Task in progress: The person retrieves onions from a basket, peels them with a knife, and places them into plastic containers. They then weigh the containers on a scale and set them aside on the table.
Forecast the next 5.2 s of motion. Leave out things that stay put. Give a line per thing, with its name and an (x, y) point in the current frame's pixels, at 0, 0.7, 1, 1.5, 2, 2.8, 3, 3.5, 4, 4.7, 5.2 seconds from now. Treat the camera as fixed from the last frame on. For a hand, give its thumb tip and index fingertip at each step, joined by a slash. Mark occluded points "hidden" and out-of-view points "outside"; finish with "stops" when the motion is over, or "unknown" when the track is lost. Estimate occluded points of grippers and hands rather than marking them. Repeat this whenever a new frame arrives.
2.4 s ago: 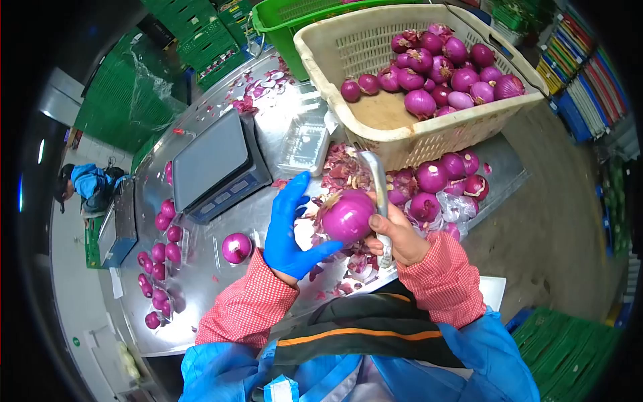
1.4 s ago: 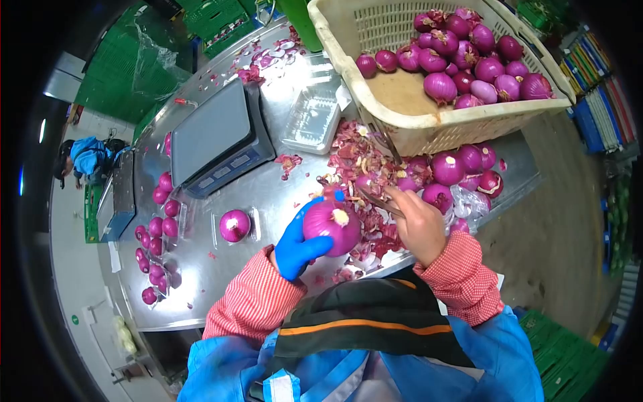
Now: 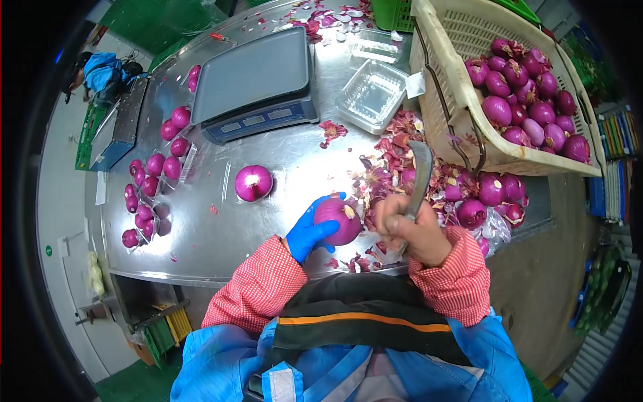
curved knife: (418, 191) (327, 184) (279, 157) (280, 169) (286, 199) (348, 114) (347, 107) (306, 177) (382, 232) (505, 220) (532, 195)
red onion: (338, 221) (324, 215) (284, 187) (267, 181) (192, 167) (167, 137) stops
red onion: (253, 183) (253, 181) (239, 177) (229, 178) (170, 180) hidden hidden hidden hidden hidden (175, 168)
clear plastic tray: (253, 185) (253, 185) (253, 185) (252, 183) (190, 175) (168, 145) (169, 152) stops
clear plastic tray: (373, 95) (373, 95) (373, 95) (373, 95) (373, 95) (372, 88) (369, 87) (315, 149) (310, 210) stops
red onion: (519, 75) (519, 75) (519, 75) (519, 75) (519, 75) (519, 75) (519, 75) (519, 75) (519, 75) (534, 77) (543, 180)
left hand: (336, 222)/(339, 195) (260, 197)/(253, 155) (249, 186)/(230, 166) (260, 205)/(261, 168) (197, 180)/(183, 157) (171, 132)/(149, 122) (170, 126)/(150, 109) (203, 95)/(192, 63) (512, 83)/(530, 63) (541, 92)/(532, 61) (553, 176)/(530, 150)
right hand: (386, 231)/(376, 225) (310, 216)/(318, 195) (264, 185)/(281, 166) (280, 185)/(285, 178) (286, 213)/(288, 209) (370, 125)/(373, 125) (367, 122)/(370, 119) (336, 177)/(335, 169) (399, 236)/(405, 219) (503, 220)/(504, 213) (538, 205)/(553, 187)

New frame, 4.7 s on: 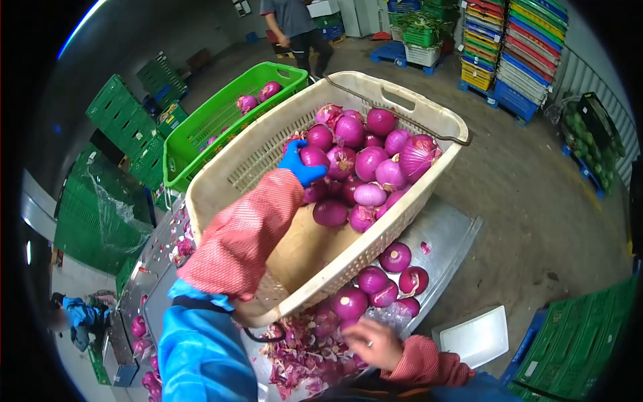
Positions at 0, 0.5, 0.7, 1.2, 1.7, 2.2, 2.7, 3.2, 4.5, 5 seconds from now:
curved knife: (352, 338) (280, 356) (260, 375) (269, 371) (271, 385) (298, 355) (287, 379) (299, 385) (285, 361) (262, 386)
red onion: (312, 161) (239, 374) (238, 395) outside (254, 390) (253, 397) (235, 387) stops
red onion: (312, 189) (312, 189) (312, 189) (312, 189) (312, 189) (312, 189) (312, 189) (312, 189) (229, 353) (235, 399)
left hand: (326, 169)/(306, 143) (224, 370)/(259, 322) (240, 400)/(246, 348) outside/(234, 361) outside/(250, 364) outside/(253, 374) (252, 395)/(223, 373) (214, 290)/(205, 260) (222, 371)/(233, 314) outside/(235, 373)
right hand: (348, 340)/(347, 333) (306, 351)/(291, 339) (287, 371)/(270, 357) (267, 394)/(267, 360) (290, 387)/(280, 376) (308, 363)/(302, 351) (285, 387)/(286, 377) (306, 389)/(307, 381) (302, 356)/(289, 345) (275, 381)/(263, 371)

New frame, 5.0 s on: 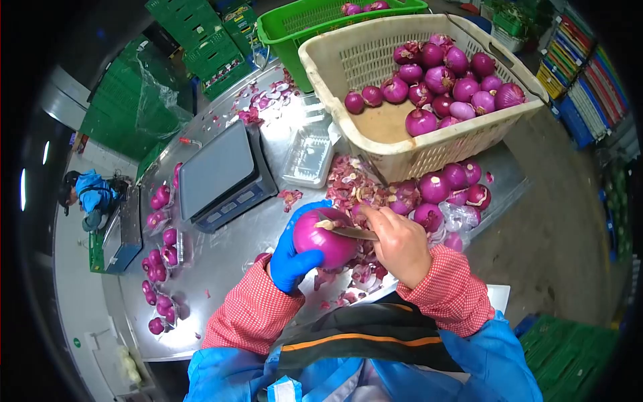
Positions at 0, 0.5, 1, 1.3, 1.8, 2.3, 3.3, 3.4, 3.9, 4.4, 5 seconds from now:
curved knife: (354, 232) (366, 222) (364, 216) (369, 219) (337, 249) (357, 237) (339, 239) (358, 236) (349, 233) (321, 247) (278, 187)
clear plastic tray: (261, 264) (261, 264) (261, 264) (261, 264) (261, 264) (261, 264) (261, 264) (261, 264) (261, 264) (255, 271) (184, 273)
red onion: (262, 260) (262, 260) (262, 260) (262, 260) (262, 260) (262, 260) (262, 260) (262, 260) (262, 260) (248, 261) (177, 267)
red onion: (325, 238) (322, 238) (336, 236) (337, 233) (325, 253) (322, 245) (321, 240) (321, 241) (304, 267) (270, 281) (215, 279)
left hand: (321, 256)/(329, 208) (332, 264)/(312, 204) (337, 257)/(338, 207) (332, 251)/(334, 216) (315, 265)/(330, 230) (324, 260)/(322, 223) (342, 258)/(306, 216) (340, 262)/(305, 218) (321, 286)/(297, 244) (286, 291)/(276, 254) (201, 277)/(188, 254)
right hand: (372, 228)/(367, 210) (353, 236)/(355, 220) (352, 241)/(353, 219) (359, 232)/(349, 216) (363, 239)/(356, 230) (357, 244)/(355, 231) (362, 238)/(364, 234) (373, 235)/(374, 230) (343, 253)/(344, 242) (323, 264)/(325, 262) (294, 192)/(295, 182)

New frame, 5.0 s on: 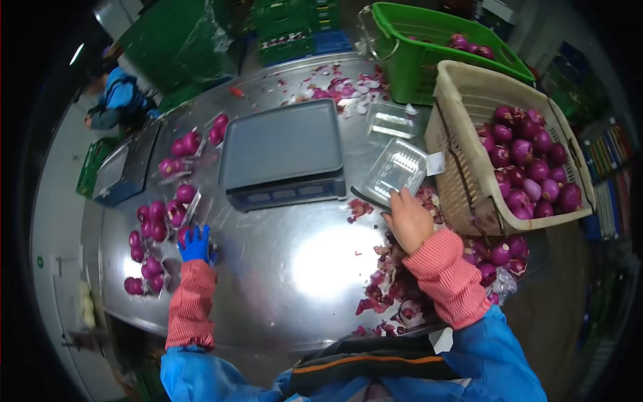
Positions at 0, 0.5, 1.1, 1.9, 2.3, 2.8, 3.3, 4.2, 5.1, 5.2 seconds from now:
curved knife: (372, 201) (379, 196) (349, 301) (464, 292) (488, 288) (522, 265) (444, 287) (436, 276) (457, 270) (452, 262)
red onion: (243, 273) (199, 253) stops
clear plastic tray: (396, 173) (397, 170) (357, 252) hidden hidden (344, 287) stops
large red onion: (498, 185) (498, 185) (498, 185) (490, 188) (510, 181) (495, 235) (422, 296) (425, 281) (429, 274) (421, 276)
left hand: (214, 257)/(205, 226) (246, 228)/(237, 191) (286, 203)/(285, 163) (507, 186)/(497, 174) (507, 193)/(518, 173) (520, 235)/(497, 203) (423, 291)/(429, 267) (443, 301)/(423, 245) (441, 305)/(424, 238) (431, 292)/(415, 246)
right hand: (389, 214)/(395, 204) (399, 207)/(403, 200) (370, 290)/(373, 284) (468, 294)/(472, 280) (488, 287)/(493, 281) (523, 273)/(530, 259) (466, 282)/(467, 266) (458, 278)/(458, 263) (462, 271)/(437, 280) (450, 281)/(437, 284)

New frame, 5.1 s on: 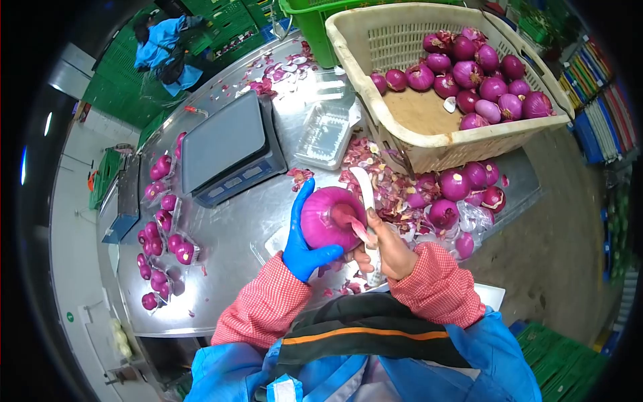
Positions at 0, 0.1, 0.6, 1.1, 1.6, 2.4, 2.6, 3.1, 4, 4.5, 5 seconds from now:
curved knife: (369, 211) (365, 204) (346, 235) (372, 223) (373, 231) (350, 204) (328, 246) (348, 239) (329, 251) (303, 234) (288, 169)
clear plastic tray: (276, 244) (276, 244) (276, 244) (276, 244) (276, 244) (276, 244) (276, 244) (276, 244) (276, 244) (251, 240) (200, 235)
large red onion: (333, 220) (332, 223) (339, 242) (333, 238) (341, 233) (323, 241) (314, 234) (330, 244) (287, 265) (268, 245) (200, 233)
left hand: (340, 249)/(316, 185) (325, 236)/(321, 196) (340, 255)/(334, 212) (340, 256)/(323, 204) (355, 259)/(332, 200) (303, 232)/(323, 215) (280, 223)/(318, 218) (302, 232)/(334, 227) (256, 257)/(244, 238) (233, 238)/(230, 235) (182, 242)/(175, 237)
right hand: (372, 210)/(349, 225) (363, 224)/(359, 230) (378, 222)/(369, 205) (393, 223)/(386, 207) (367, 245)/(368, 228) (342, 219)/(339, 220) (357, 246)/(348, 226) (372, 230)/(365, 213) (327, 255)/(328, 246) (304, 247)/(305, 243) (307, 177)/(305, 161)

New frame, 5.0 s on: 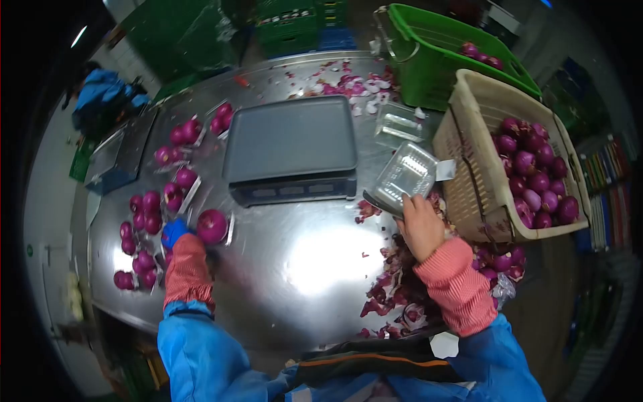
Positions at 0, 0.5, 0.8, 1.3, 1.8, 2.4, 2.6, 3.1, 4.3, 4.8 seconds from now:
curved knife: (383, 206) (392, 195) (368, 271) (440, 311) (469, 299) (496, 285) (507, 282) (530, 276) hidden (461, 295)
clear plastic tray: (405, 178) (407, 172) (365, 230) (338, 274) stops
red onion: (489, 151) (489, 151) (489, 151) (489, 151) (493, 152) (506, 169) (531, 163) (518, 256) (474, 278) (434, 290)
left hand: (187, 229)/(179, 220) (200, 203)/(185, 180) (253, 166)/(249, 132) (535, 171)/(543, 160) (499, 164)/(494, 142) (516, 181)/(516, 160) (537, 175)/(533, 151) (539, 250)/(524, 229) (469, 283)/(455, 252) (450, 312)/(428, 258)
right hand: (402, 221)/(405, 205) (412, 209)/(415, 203) (396, 265)/(395, 261) (446, 306)/(451, 292) (495, 290)/(495, 283) (495, 287)/(495, 282) (507, 287)/(506, 278) (534, 277)/(542, 265) (484, 306)/(505, 265) (471, 299)/(473, 286)

